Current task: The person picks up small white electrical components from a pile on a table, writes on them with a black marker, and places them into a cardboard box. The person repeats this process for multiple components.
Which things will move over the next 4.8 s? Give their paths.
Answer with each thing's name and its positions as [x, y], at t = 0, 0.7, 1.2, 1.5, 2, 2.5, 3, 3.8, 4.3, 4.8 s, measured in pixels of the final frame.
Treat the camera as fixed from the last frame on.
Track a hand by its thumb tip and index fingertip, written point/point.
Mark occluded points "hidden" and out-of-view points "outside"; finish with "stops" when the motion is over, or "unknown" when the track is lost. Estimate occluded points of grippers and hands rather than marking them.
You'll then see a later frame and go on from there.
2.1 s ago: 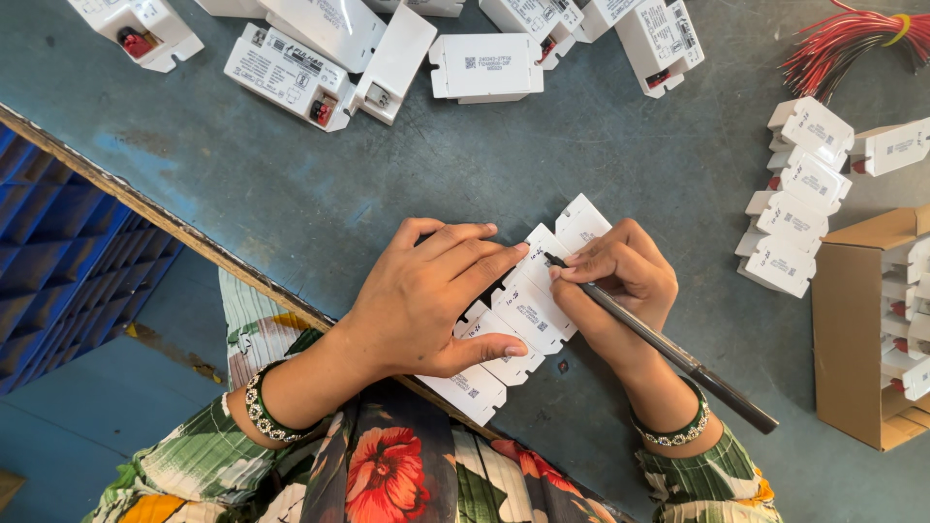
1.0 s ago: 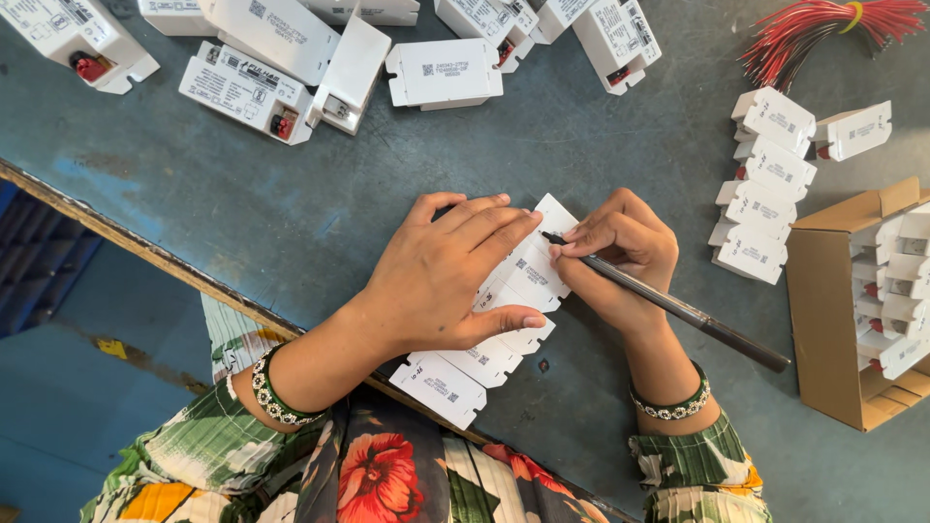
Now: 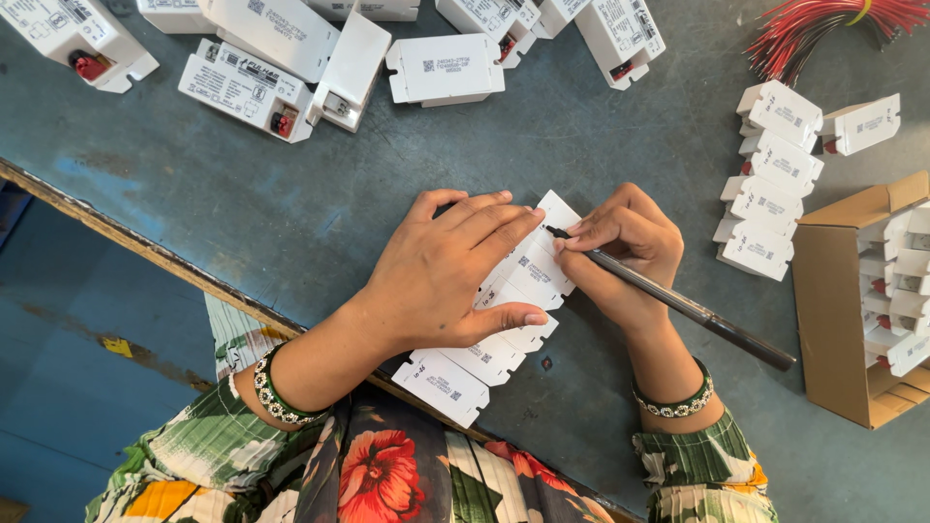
black marker: [670, 296] [671, 293] [674, 293] [674, 290] [678, 288] [687, 275] [626, 240] [742, 336] [547, 287] [597, 323]
white electrical component: [442, 386] [442, 386] [442, 386] [442, 386] [442, 386] [442, 386] [503, 333] [687, 306] stops
white electrical component: [487, 357] [487, 357] [487, 357] [487, 357] [487, 357] [487, 357] [533, 301] [722, 278] stops
white electrical component: [519, 302] [519, 302] [519, 302] [519, 302] [519, 302] [519, 302] [567, 275] [667, 247] [732, 228] [732, 228]
white electrical component: [535, 270] [535, 270] [535, 270] [535, 270] [535, 270] [535, 270] [590, 235] [686, 204] [750, 183] [750, 183]
white electrical component: [559, 219] [559, 219] [559, 219] [559, 219] [559, 219] [559, 219] [610, 210] [709, 178] [781, 155] [781, 155]
left hand: [543, 323]/[535, 212] [541, 321]/[533, 214] [542, 320]/[535, 213] [542, 321]/[535, 213] [542, 319]/[535, 212] [419, 443]/[439, 278] [468, 335]/[508, 241] [810, 27]/outside outside [657, 178]/[623, 110]
right hand: [559, 244]/[579, 248] [561, 240]/[580, 245] [563, 239]/[583, 243] [564, 233]/[586, 238] [567, 231]/[590, 238] [694, 199]/[693, 151] [624, 186]/[639, 185] [731, 214]/[719, 225] [510, 238]/[527, 228] [570, 253]/[581, 255]

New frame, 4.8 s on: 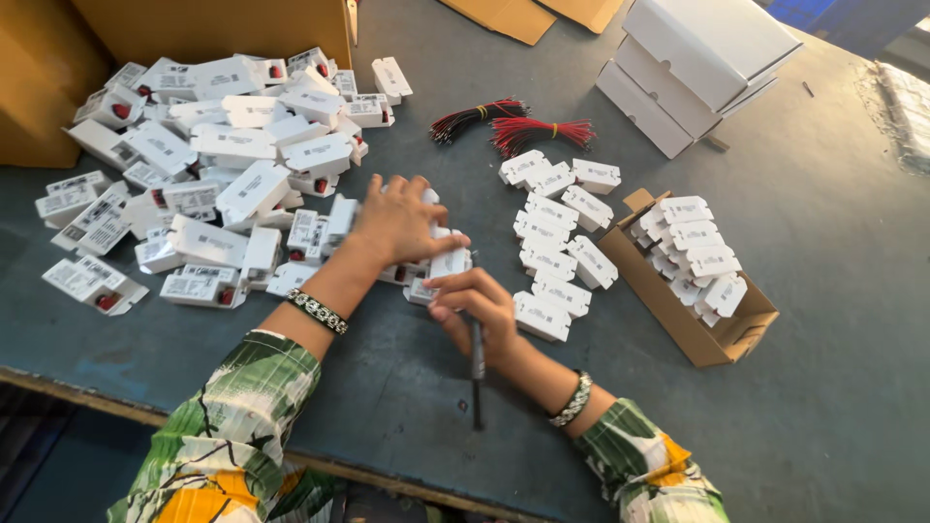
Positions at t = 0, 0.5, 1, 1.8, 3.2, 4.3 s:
black marker: [477, 349] [503, 384] [480, 398] [486, 428] [490, 392] [499, 399]
white electrical component: hidden [385, 327] [368, 332] [323, 388] [331, 400] [331, 400]
white electrical component: hidden hidden hidden [382, 321] [365, 312] [369, 348]
white electrical component: hidden [411, 373] [411, 373] [411, 373] [434, 369] [402, 365]
white electrical component: hidden hidden [423, 344] [423, 344] [451, 340] [449, 360]
white electrical component: [449, 259] [436, 354] [453, 363] [433, 429] stops
left hand: [479, 249]/[449, 225] [413, 340]/[421, 275] [386, 352]/[390, 294] [313, 381]/[297, 350] [425, 378]/[443, 340] [404, 333]/[387, 338]
right hand: [433, 307]/[442, 306] [456, 354]/[467, 320] [457, 393]/[445, 349] [442, 396]/[450, 375] [460, 368]/[465, 328] [476, 339]/[481, 329]

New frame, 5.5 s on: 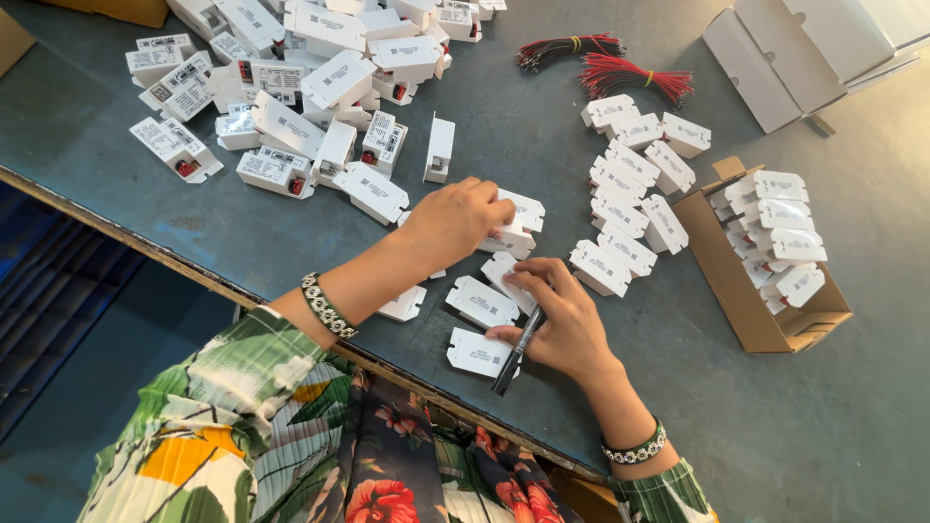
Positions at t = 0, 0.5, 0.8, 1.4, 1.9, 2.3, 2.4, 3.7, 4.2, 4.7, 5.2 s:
black marker: [523, 341] [524, 344] [522, 343] [521, 329] [526, 307] [499, 295] [497, 296] [547, 345] [505, 217] [525, 208] [527, 353]
white electrical component: [403, 302] [403, 302] [403, 302] [403, 302] [403, 302] [388, 299] [386, 301] [418, 321] [441, 295] [426, 296] [409, 288]
white electrical component: [426, 264] [426, 264] [426, 264] [425, 254] [452, 292] [441, 296] [441, 296] [443, 297] [460, 267] [458, 270] [445, 262]
white electrical component: [481, 304] [481, 304] [481, 304] [485, 289] [495, 266] [463, 261] [461, 262] [446, 260] [459, 244] [448, 233] [448, 233]
white electrical component: [509, 279] [507, 282] [507, 281] [513, 268] [525, 252] [488, 244] [488, 244] [480, 244] [478, 228] [455, 211] [455, 211]
white electrical component: [507, 240] [506, 241] [513, 239] [498, 212] [498, 212] [498, 212] [498, 212] [498, 212] [491, 197] [503, 197] [501, 199]
white electrical component: [520, 211] [520, 211] [526, 219] [503, 181] [503, 181] [503, 181] [503, 181] [503, 181] [495, 169] [510, 169] [512, 172]
white electrical component: [481, 353] [481, 353] [481, 353] [481, 353] [481, 353] [481, 353] [481, 353] [481, 353] [481, 353] [481, 353] [515, 311]
white electrical component: [372, 192] [372, 192] [372, 192] [372, 192] [372, 192] [372, 192] [372, 192] [372, 192] [372, 192] [372, 192] [406, 207]
left hand: [502, 231]/[503, 217] [480, 250]/[524, 209] [481, 241]/[548, 210] [401, 232]/[437, 238] [425, 288]/[450, 272] [409, 323]/[420, 262] [399, 335]/[408, 261] [455, 348]/[428, 265] [458, 344]/[474, 290] [442, 295]/[444, 229] [395, 233]/[419, 194]
right hand: [488, 338]/[510, 279] [489, 337]/[503, 285] [488, 333]/[508, 280] [494, 313]/[515, 273] [500, 292]/[521, 257] [467, 286]/[485, 252] [465, 285]/[484, 251] [518, 303]/[536, 271] [488, 189]/[501, 158] [512, 181]/[530, 152] [505, 336]/[514, 300]

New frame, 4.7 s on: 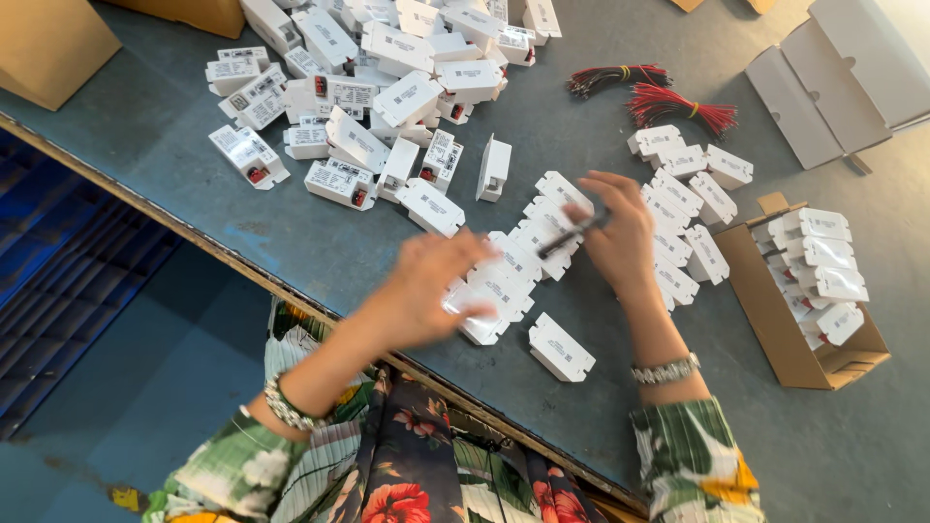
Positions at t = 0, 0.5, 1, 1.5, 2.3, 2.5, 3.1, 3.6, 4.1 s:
black marker: [573, 232] [568, 375] [609, 373] [628, 255] [590, 294] [574, 293] [537, 247] [555, 272] [579, 349]
white electrical component: [474, 314] [457, 304] [457, 304] [457, 304] [457, 304] [457, 304] [458, 315] [481, 337] [473, 330]
white electrical component: [498, 288] [485, 278] [485, 278] [485, 278] [485, 278] [485, 278] [479, 291] [500, 313] [490, 295]
white electrical component: [516, 259] [516, 259] [516, 259] [516, 259] [516, 259] [516, 259] [486, 258] [501, 272] [501, 260]
white electrical component: [542, 244] [542, 244] [542, 244] [542, 244] [542, 244] [542, 244] [497, 231] [508, 238] [517, 235]
white electrical component: [554, 221] [554, 223] [554, 223] [554, 223] [579, 268] [558, 265] [565, 280] stops
white electrical component: [564, 195] [566, 198] [566, 198] [566, 198] [551, 221] [540, 205] [513, 216] [533, 232] [547, 222]
white electrical component: [561, 347] [573, 338] [598, 327] [594, 322] [550, 285] [540, 281] [546, 296] stops
white electrical component: [432, 208] [469, 228] [548, 376] [517, 342] hidden hidden [514, 342] stops
left hand: [490, 314]/[497, 249] [447, 250]/[475, 214] [524, 374]/[550, 351] [571, 415]/[609, 375] [546, 370]/[562, 327] [550, 381]/[573, 336] [471, 356]/[468, 254] [490, 381]/[480, 278] [457, 343]/[448, 317]
right hand: [562, 206]/[581, 178] [545, 357]/[558, 322] [599, 328]/[613, 312] [596, 202]/[599, 177] [575, 245]/[573, 214] [556, 245]/[556, 215] [499, 219]/[508, 184] [522, 238]/[530, 206] [493, 336]/[510, 334]

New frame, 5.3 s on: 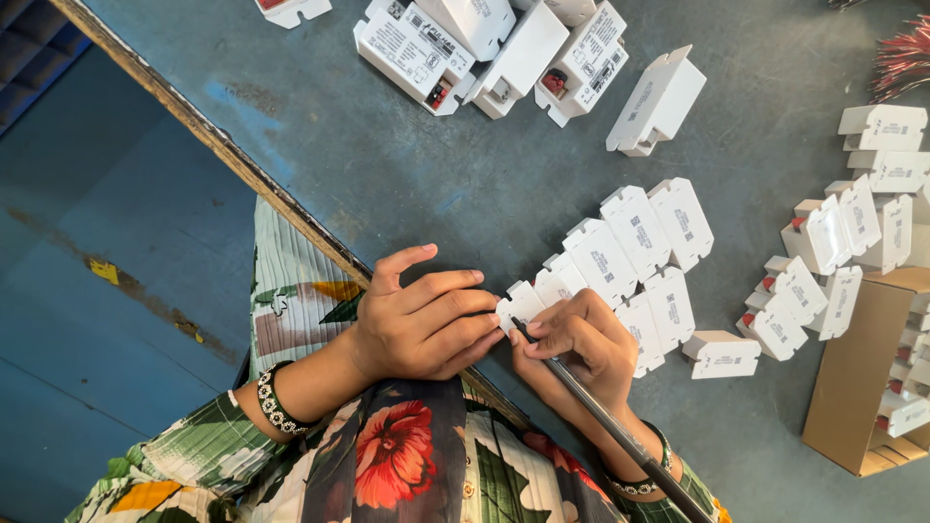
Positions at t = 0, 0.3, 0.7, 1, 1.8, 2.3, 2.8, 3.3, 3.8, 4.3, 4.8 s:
black marker: [610, 421] [612, 421] [614, 420] [613, 421] [617, 424] [617, 424] [619, 423] [673, 424] [649, 402] stops
right hand: [512, 336]/[543, 351] [514, 337]/[543, 353] [518, 331]/[545, 349] [516, 334]/[545, 350] [520, 333]/[547, 350] [519, 335]/[547, 354] [520, 330]/[547, 347] [567, 322]/[599, 349] [547, 312]/[581, 331] [545, 311]/[576, 327] [548, 313]/[573, 322]

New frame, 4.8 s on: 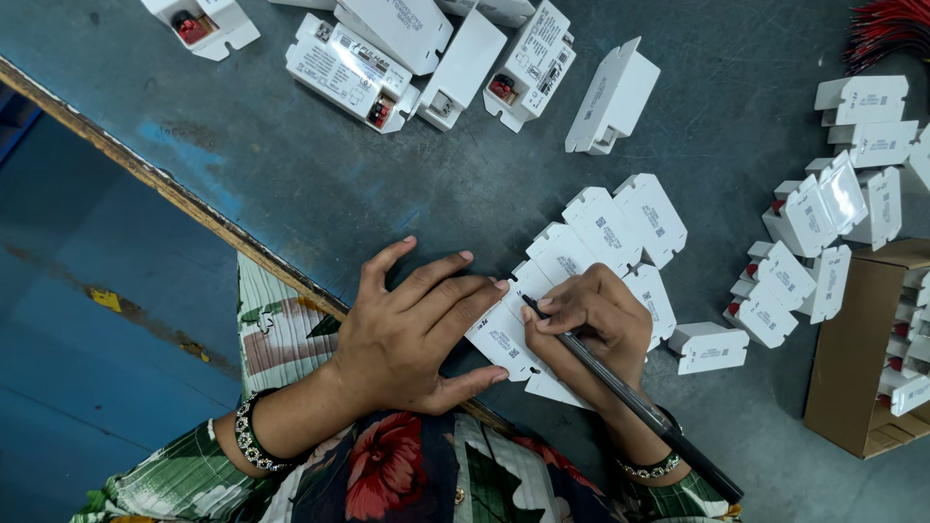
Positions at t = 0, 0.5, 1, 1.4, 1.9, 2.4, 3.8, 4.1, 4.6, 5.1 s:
black marker: [631, 398] [638, 397] [636, 397] [633, 394] [638, 397] [641, 397] [668, 365] [663, 366] [675, 365] [667, 368]
left hand: [508, 374]/[499, 284] [506, 372]/[497, 286] [506, 374]/[499, 286] [505, 373]/[499, 285] [504, 374]/[497, 285] [506, 372]/[498, 287] [540, 358]/[525, 254] stops
right hand: [524, 315]/[550, 324] [533, 313]/[557, 322] [531, 316]/[556, 327] [530, 313]/[553, 322] [532, 313]/[556, 324] [533, 311]/[558, 322] [554, 289]/[580, 299] [552, 290]/[576, 298] [562, 287]/[588, 296] [558, 292]/[581, 299]

